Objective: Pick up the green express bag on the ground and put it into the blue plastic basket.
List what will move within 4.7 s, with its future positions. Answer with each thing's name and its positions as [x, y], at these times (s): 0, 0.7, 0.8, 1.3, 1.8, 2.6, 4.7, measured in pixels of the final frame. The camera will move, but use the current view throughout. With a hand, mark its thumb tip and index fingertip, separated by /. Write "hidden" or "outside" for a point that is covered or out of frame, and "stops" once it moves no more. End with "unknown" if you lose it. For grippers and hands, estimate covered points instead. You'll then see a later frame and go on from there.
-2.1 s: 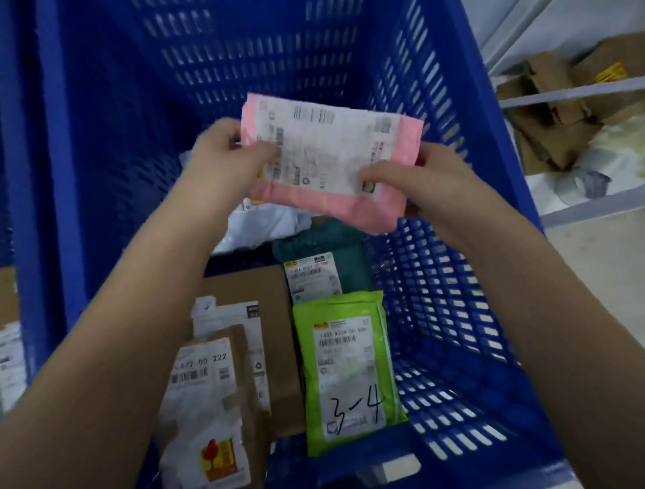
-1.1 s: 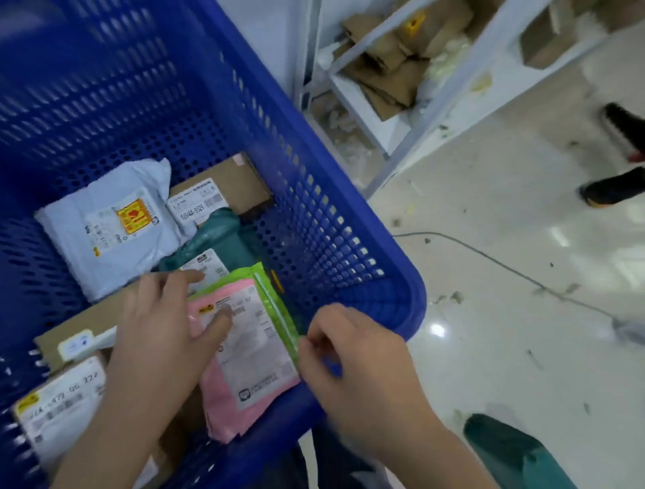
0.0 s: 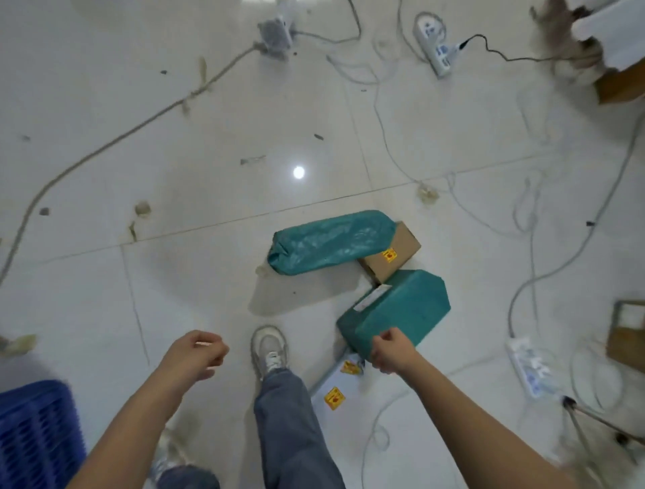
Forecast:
green express bag with plain label: [333, 242] [333, 242] [333, 242] [337, 254] [319, 265] [306, 299] hidden
left hand: [223, 353]/[223, 349] [262, 244]/[250, 266] [268, 222]/[259, 249] [299, 227]/[293, 239] [296, 265]/[273, 240] [266, 279]/[269, 290] unknown
right hand: [375, 343]/[378, 347] [397, 260]/[395, 267] [395, 239]/[394, 247] [368, 196]/[380, 221] [353, 274]/[354, 220] [348, 269]/[344, 281] unknown

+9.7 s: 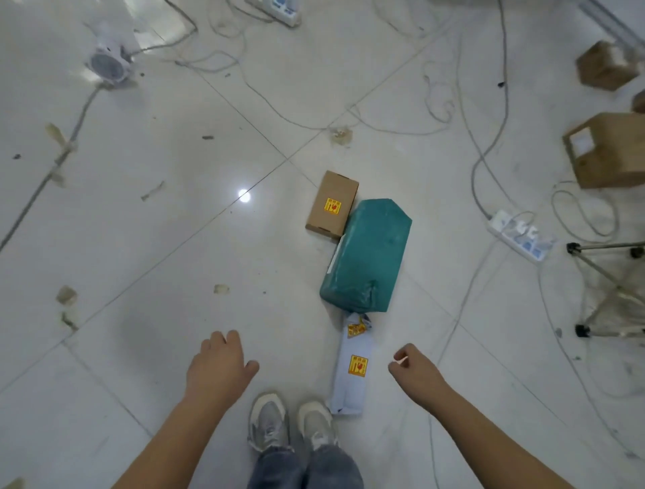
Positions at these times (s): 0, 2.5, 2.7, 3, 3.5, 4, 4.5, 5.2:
green express bag with handwritten numbers: [367, 255] hidden [211, 176] [9, 341] hidden hidden hidden hidden

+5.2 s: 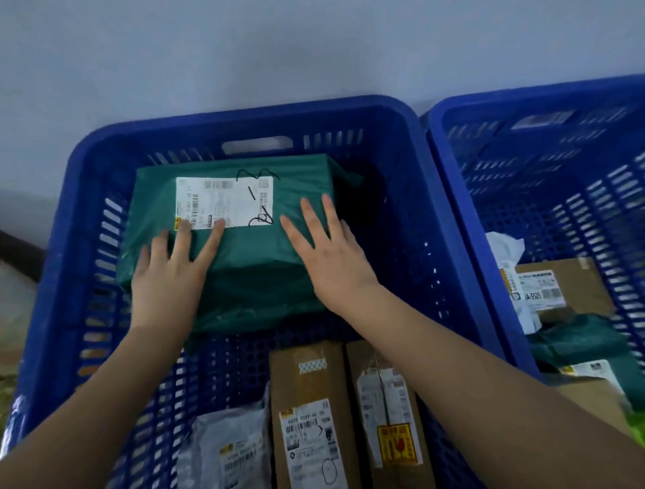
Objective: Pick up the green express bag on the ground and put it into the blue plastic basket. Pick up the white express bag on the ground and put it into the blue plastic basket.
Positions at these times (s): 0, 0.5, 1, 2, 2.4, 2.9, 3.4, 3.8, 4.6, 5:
left hand: [177, 291]/[210, 220] [238, 326]/[209, 249] outside outside outside outside outside outside outside outside
right hand: [321, 267]/[286, 208] [563, 477]/[536, 391] outside outside outside outside outside outside unknown

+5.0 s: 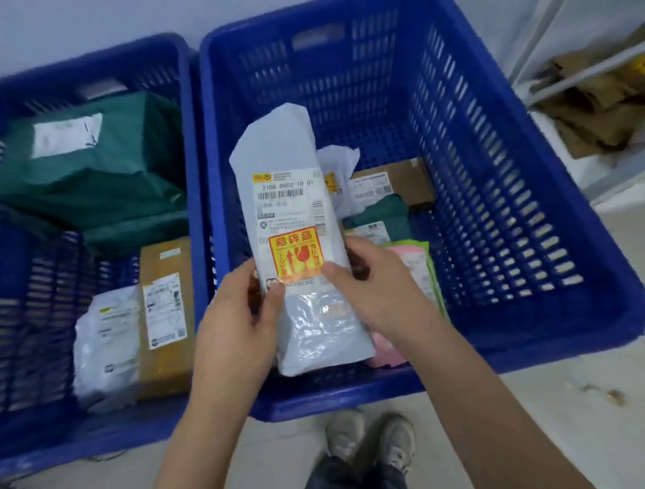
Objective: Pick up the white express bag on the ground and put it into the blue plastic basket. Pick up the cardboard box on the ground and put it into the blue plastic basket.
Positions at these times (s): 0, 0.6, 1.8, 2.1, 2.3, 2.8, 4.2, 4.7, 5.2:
long white express bag with fragile stickers: [297, 242] [295, 284] [429, 239] [433, 248] [436, 254] [442, 270] stops
left hand: [280, 278]/[281, 257] [284, 321]/[242, 299] [460, 238]/[438, 247] unknown
right hand: [324, 263]/[317, 241] [291, 291]/[294, 281] [459, 260]/[481, 243] unknown

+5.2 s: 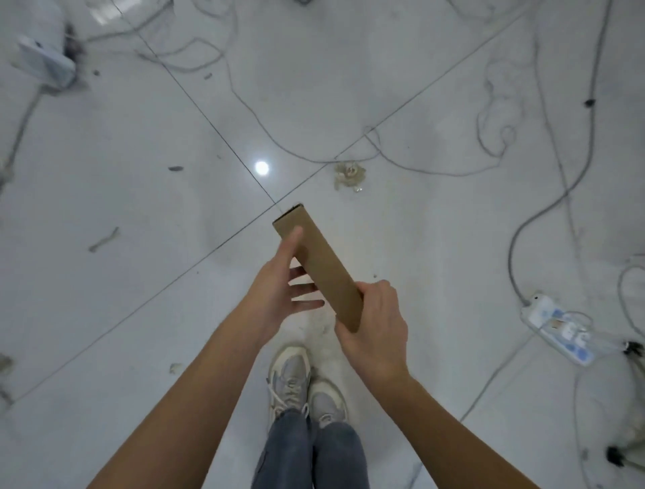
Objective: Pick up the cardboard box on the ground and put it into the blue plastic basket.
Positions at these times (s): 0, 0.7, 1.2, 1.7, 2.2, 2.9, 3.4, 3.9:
flat cardboard box with fragile stickers: [319, 267] [239, 344] outside hidden hidden outside outside outside
left hand: [309, 231]/[313, 247] [102, 428]/[120, 397] unknown
right hand: [333, 319]/[352, 292] [336, 377]/[332, 305] unknown

